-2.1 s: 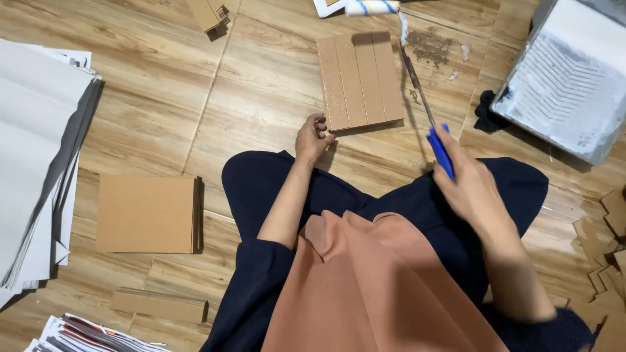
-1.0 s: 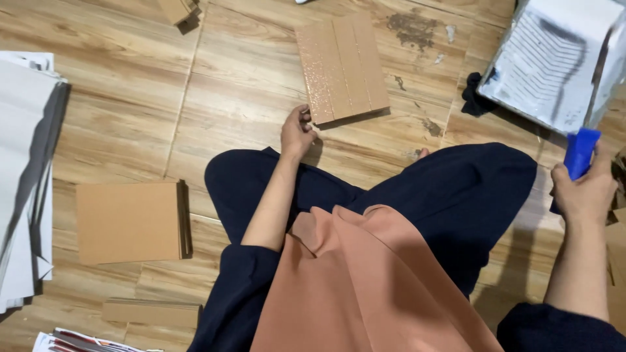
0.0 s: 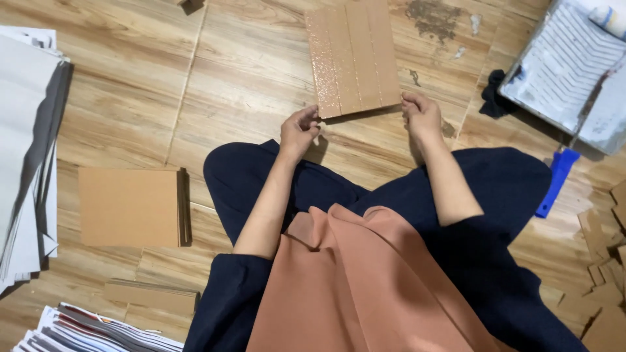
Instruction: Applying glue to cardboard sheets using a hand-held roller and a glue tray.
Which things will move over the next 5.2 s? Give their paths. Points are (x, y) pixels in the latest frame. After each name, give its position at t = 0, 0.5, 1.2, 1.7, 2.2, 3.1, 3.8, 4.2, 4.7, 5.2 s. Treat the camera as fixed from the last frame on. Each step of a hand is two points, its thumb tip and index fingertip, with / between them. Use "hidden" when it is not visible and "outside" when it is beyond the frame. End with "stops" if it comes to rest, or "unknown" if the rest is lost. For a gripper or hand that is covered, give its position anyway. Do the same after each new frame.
cardboard sheet divided into strips: (352, 57) (353, 60) (351, 70) (349, 70) (354, 72) (151, 69) (142, 94) (143, 67) (141, 49) (141, 58)
left hand: (317, 131)/(316, 107) (316, 125)/(319, 109) (312, 124)/(317, 117) (316, 122)/(316, 116) (320, 124)/(322, 114) (168, 132)/(162, 120) (161, 155)/(154, 142) (152, 133)/(145, 114) (134, 103)/(124, 99) (236, 98)/(196, 82)
right hand: (409, 104)/(404, 96) (408, 110)/(403, 100) (409, 113)/(403, 107) (406, 113)/(400, 111) (410, 111)/(404, 110) (402, 113)/(398, 113) (402, 113)/(398, 114) (402, 112)/(397, 113) (409, 112)/(406, 111) (384, 134)/(388, 120)

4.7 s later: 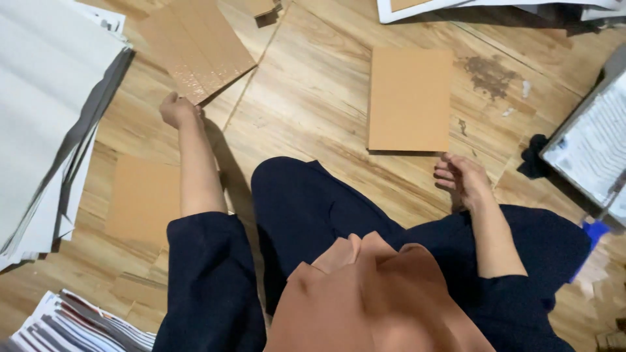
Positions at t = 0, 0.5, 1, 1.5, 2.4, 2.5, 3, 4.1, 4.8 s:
left hand: (182, 100)/(173, 94) (290, 116)/(256, 95) (304, 137)/(301, 134) (312, 138)/(311, 138) (312, 139)/(309, 135) (311, 140)/(308, 135) (310, 140)/(307, 134) (313, 140)/(310, 135) (315, 141)/(312, 135)
right hand: (451, 158)/(446, 155) (421, 173)/(426, 160) (425, 196)/(428, 181) (439, 203)/(427, 196) (423, 205)/(427, 192) (422, 206)/(426, 191) (436, 219)/(430, 200) (432, 220)/(428, 200) (460, 223)/(467, 205)

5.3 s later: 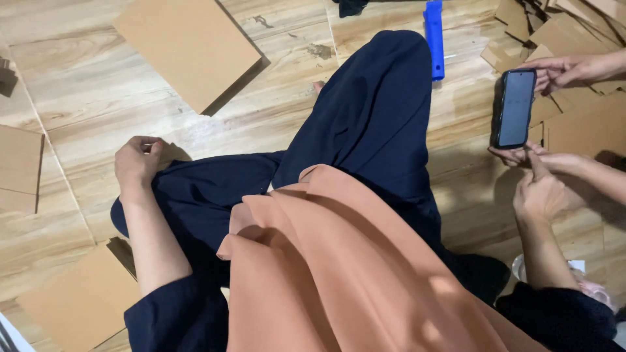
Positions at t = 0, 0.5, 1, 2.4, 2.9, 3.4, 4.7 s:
left hand: (157, 144)/(157, 142) (157, 146)/(154, 143) (158, 148)/(157, 143) (161, 147)/(159, 142) (169, 147)/(163, 140) (224, 134)/(188, 110) (205, 111)/(164, 87)
right hand: (527, 177)/(526, 156) (471, 140)/(465, 129) (284, 184)/(286, 183) (286, 176)/(280, 178) (275, 154)/(273, 144) (296, 93)/(296, 70) (241, 83)/(239, 40)

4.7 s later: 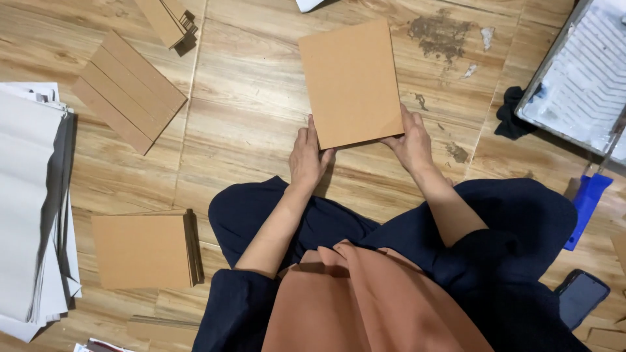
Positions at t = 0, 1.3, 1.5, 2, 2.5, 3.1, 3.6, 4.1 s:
left hand: (332, 150)/(311, 114) (340, 203)/(314, 194) (338, 210)/(314, 201) (336, 202)/(315, 195) (299, 127)/(291, 116) (312, 72)/(301, 73) (340, 139)/(305, 84) (340, 140)/(306, 87)
right hand: (376, 141)/(398, 105) (356, 223)/(378, 207) (364, 211)/(379, 203) (363, 211)/(376, 202) (419, 107)/(419, 97) (393, 86)/(393, 68) (381, 140)/(398, 67) (385, 135)/(397, 65)

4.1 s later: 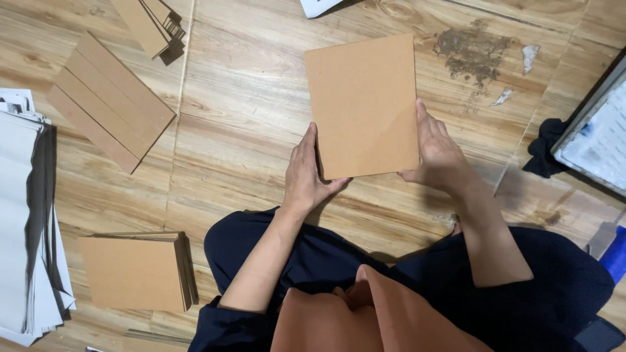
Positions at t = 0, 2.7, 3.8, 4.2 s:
glue roller with blue handle: (616, 254) (616, 254) (616, 254) outside
stack of plain cardboard sheets: (362, 106) (356, 121) stops
right hand: (400, 182)/(421, 102) (418, 165)/(432, 141) (516, 185)/(563, 162) (573, 250)/outside

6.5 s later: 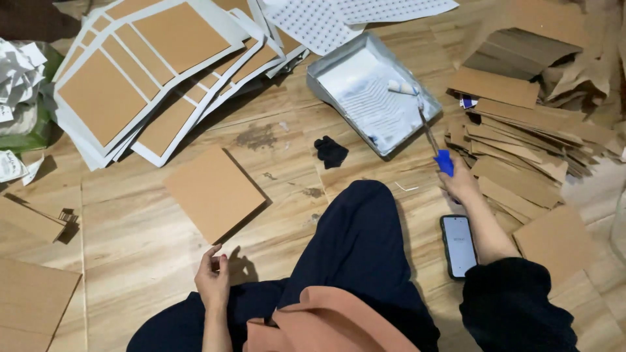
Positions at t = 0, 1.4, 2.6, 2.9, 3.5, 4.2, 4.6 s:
glue roller with blue handle: (425, 125) (205, 262) (195, 256) (248, 251) (217, 249) outside (68, 327)
gray glue tray: (374, 94) (337, 115) stops
left hand: (221, 258)/(220, 247) (231, 241)/(218, 241) (230, 243)/(221, 241) (233, 243)/(223, 240) (232, 243)/(222, 240) (235, 241)/(225, 239) (237, 240)/(227, 239)
right hand: (440, 174)/(449, 158) (357, 276)/(337, 245) (356, 252)/(331, 225) (384, 265)/(362, 236) (366, 252)/(340, 225) (280, 199)/(260, 179) (308, 246)/(282, 222)

